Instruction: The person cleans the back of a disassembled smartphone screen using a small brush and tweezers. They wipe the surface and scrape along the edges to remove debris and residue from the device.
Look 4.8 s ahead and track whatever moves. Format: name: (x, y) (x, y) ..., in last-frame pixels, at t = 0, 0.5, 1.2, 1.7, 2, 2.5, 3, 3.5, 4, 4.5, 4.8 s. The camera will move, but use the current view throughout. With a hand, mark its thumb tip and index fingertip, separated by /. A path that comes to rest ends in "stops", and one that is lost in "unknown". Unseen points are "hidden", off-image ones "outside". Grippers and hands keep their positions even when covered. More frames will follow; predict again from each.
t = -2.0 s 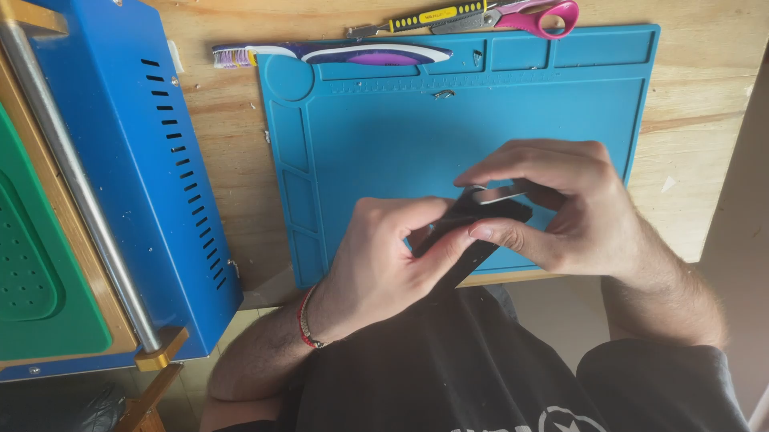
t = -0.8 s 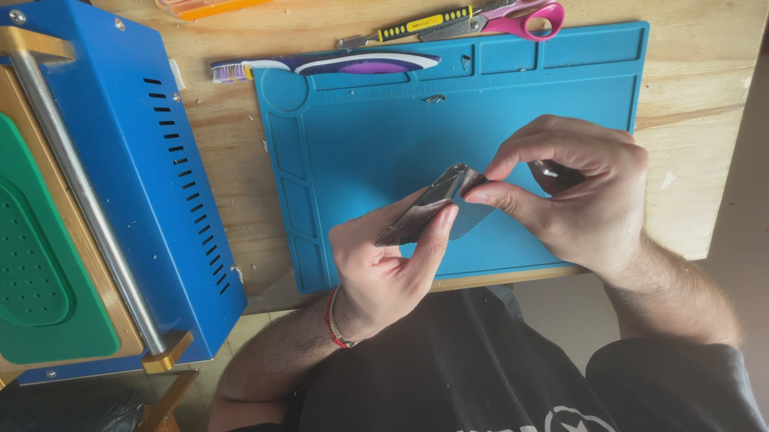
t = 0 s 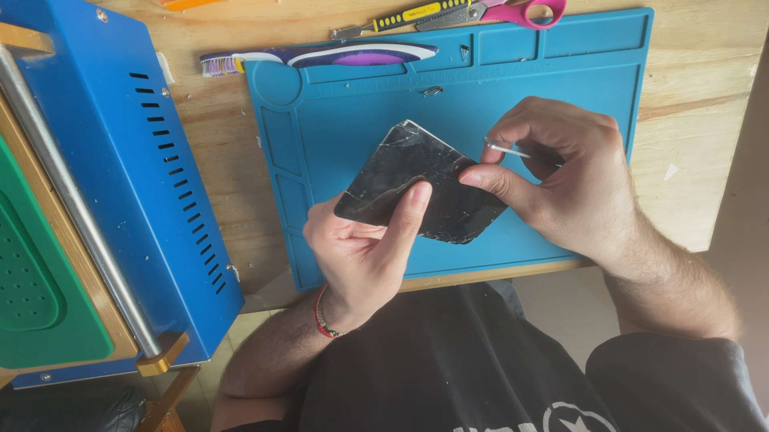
cracked smartphone screen: (421, 186) (386, 170) (386, 259) (410, 303) (412, 302) (444, 290) (400, 188) (453, 223) (462, 234) (549, 150) (416, 156)
metal scalpel: (517, 152) (512, 154) (531, 190) (554, 217) (555, 216) (559, 205) (514, 180) (527, 153) (510, 171) (687, 375) (526, 298)
left hand: (422, 190)/(418, 180) (370, 174)/(362, 157) (436, 232)/(442, 210) (476, 272)/(464, 261) (477, 270)/(465, 261) (485, 275)/(492, 277) (445, 211)/(444, 195) (475, 249)/(458, 249) (469, 262)/(433, 262) (378, 208)/(344, 197) (419, 188)/(415, 159)
right hand: (459, 175)/(493, 163) (464, 168)/(493, 160) (481, 187)/(488, 184) (499, 208)/(510, 198) (501, 205)/(504, 199) (487, 214)/(522, 184) (469, 196)/(463, 139) (473, 174)/(484, 130) (465, 196)/(465, 158) (601, 257)/(617, 258) (441, 287)/(467, 268)

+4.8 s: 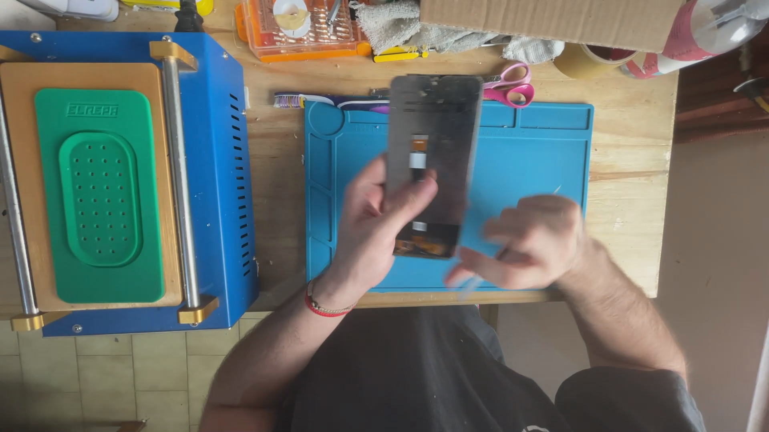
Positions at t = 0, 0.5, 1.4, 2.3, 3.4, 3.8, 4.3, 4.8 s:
cracked smartphone screen: (431, 166) (358, 182) (379, 204) (405, 218) (407, 250) (405, 242) (407, 239) (409, 231)
purple and white toothbrush: (358, 104) (358, 104) (513, 166) (482, 222) (549, 140) (510, 199) (544, 153) (541, 147)
metal scalpel: (505, 254) (496, 156) stops
left hand: (432, 186)/(430, 170) (370, 184)/(358, 166) (401, 189)/(375, 164) (423, 204)/(406, 179) (424, 242)/(407, 221) (421, 229)/(392, 219) (425, 230)/(380, 221) (427, 222)/(400, 203)
right hand: (438, 280)/(461, 254) (476, 151)/(494, 134) (505, 157)/(506, 172) (445, 291)/(470, 234) (500, 154)/(545, 136) (460, 247)/(508, 208) (503, 170)/(533, 153) (500, 155)/(531, 158)

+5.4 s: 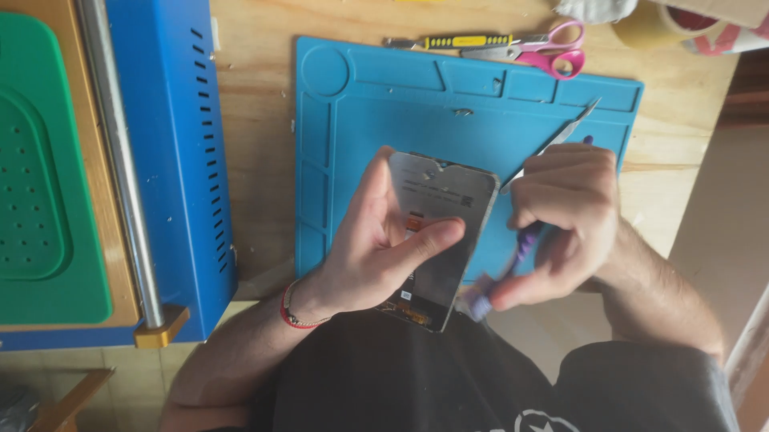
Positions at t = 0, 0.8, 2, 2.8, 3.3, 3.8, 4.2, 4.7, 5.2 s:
cracked smartphone screen: (433, 240) (429, 246) (402, 202) (402, 217) (451, 281) (469, 290) (463, 281) stops
purple and white toothbrush: (531, 228) (513, 233) (547, 222) (557, 208) (628, 132) (577, 156) (534, 228) (538, 225) (542, 231)
left hand: (457, 225)/(433, 188) (453, 233)/(431, 191) (428, 181)/(386, 144) (425, 191)/(389, 156) (470, 281)/(452, 243) (458, 311)/(462, 271) (470, 307)/(452, 293) (466, 303)/(455, 285) (472, 316)/(466, 278)
right hand: (490, 311)/(538, 238) (461, 307)/(514, 244) (491, 275)/(538, 220) (500, 253)/(552, 218) (595, 127)/(620, 140) (512, 201)/(567, 166) (494, 317)/(542, 234) (507, 309)/(554, 229) (523, 320)/(549, 238)

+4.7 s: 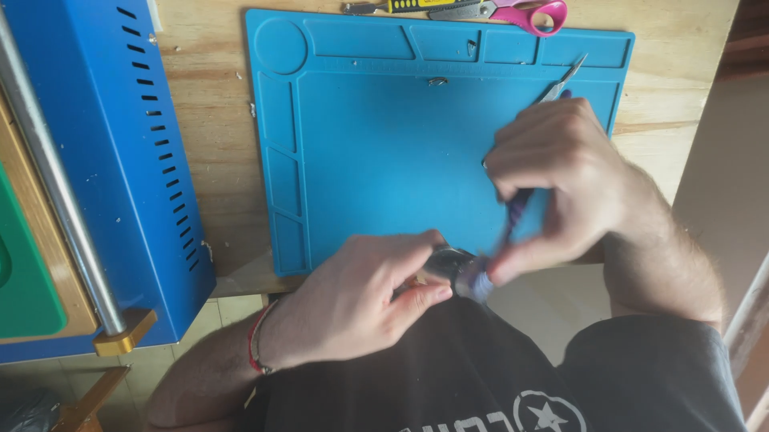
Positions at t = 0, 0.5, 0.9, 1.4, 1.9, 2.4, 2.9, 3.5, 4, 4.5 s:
cracked smartphone screen: (447, 269) (442, 272) (447, 302) (460, 313) (357, 191) (464, 234) (463, 236) (455, 251) (428, 246) (424, 244)
purple and white toothbrush: (519, 202) (523, 207) (551, 198) (548, 212) (515, 202) (575, 152) (525, 207) (534, 164) (530, 156) (542, 161)
left hand: (449, 289)/(437, 270) (454, 302)/(448, 262) (449, 329)/(466, 256) (455, 341)/(477, 265) (360, 181)/(318, 173) (490, 285)/(465, 200) (472, 255)/(483, 210) (466, 257)/(470, 227) (448, 247)/(452, 215) (445, 234)/(449, 198)
right hand: (489, 293)/(538, 204) (506, 304)/(533, 215) (561, 283)/(543, 196) (555, 294)/(534, 206) (462, 268)/(430, 199) (482, 201)/(494, 177) (500, 250)/(517, 216) (489, 226)/(530, 183) (475, 210)/(523, 172) (475, 208)/(525, 173)

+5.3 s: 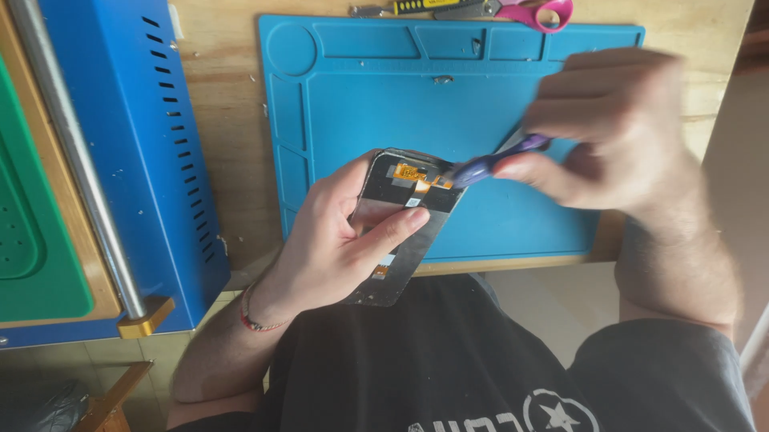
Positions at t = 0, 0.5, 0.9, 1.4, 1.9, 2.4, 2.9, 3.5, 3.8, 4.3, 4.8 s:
cracked smartphone screen: (402, 226) (391, 219) (403, 228) (437, 259) (411, 228) (426, 236) (396, 232) (409, 238) (407, 235) (397, 245) (404, 238)
purple and white toothbrush: (543, 138) (560, 130) (553, 144) (588, 124) (554, 148) (531, 163) (565, 155) (541, 185) (536, 216) (552, 32) outside
left hand: (423, 216)/(427, 181) (411, 202)/(411, 161) (418, 213)/(416, 169) (453, 253)/(462, 207) (426, 229)/(416, 183) (446, 231)/(431, 182) (408, 221)/(388, 164) (427, 219)/(424, 181) (424, 205)/(424, 159) (419, 230)/(421, 196) (426, 219)/(428, 189)
right hand: (495, 169)/(550, 150) (518, 151)/(548, 140) (517, 152)/(525, 153) (560, 143)/(560, 132) (515, 172)/(549, 160) (494, 187)/(507, 172) (544, 173)/(547, 166) (515, 225)/(536, 184) (505, 281)/(529, 218) (517, 44)/(509, 36) (536, 53)/(542, 56)

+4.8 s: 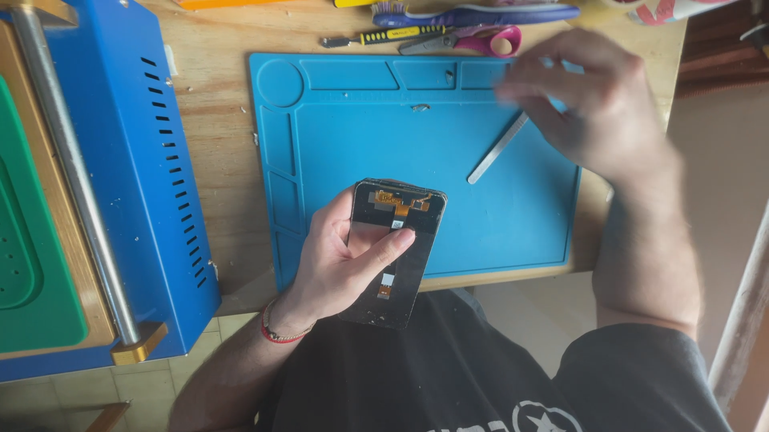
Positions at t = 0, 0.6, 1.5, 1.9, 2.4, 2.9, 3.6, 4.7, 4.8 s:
cracked smartphone screen: (390, 253) (401, 234) (422, 211) (424, 211) (411, 209) (418, 208) (418, 210) (416, 210) (404, 205)
metal scalpel: (514, 130) (507, 143) (500, 112) (504, 113) (506, 131) (512, 153) (512, 173) (512, 155) (512, 145)
left hand: (410, 234)/(411, 206) (415, 214)/(415, 188) (433, 206)/(430, 193) (435, 204)/(430, 193) (425, 200)/(404, 192) (428, 208)/(409, 207) (427, 212)/(410, 209) (424, 204)/(405, 199) (412, 192)/(388, 193)
right hand: (501, 82)/(505, 85) (516, 140)/(511, 140) (461, 166)/(465, 149) (472, 158)/(481, 142) (467, 175)/(474, 163) (473, 190)/(476, 180) (473, 193)/(474, 201) (481, 181)/(481, 175) (472, 182)/(482, 170)

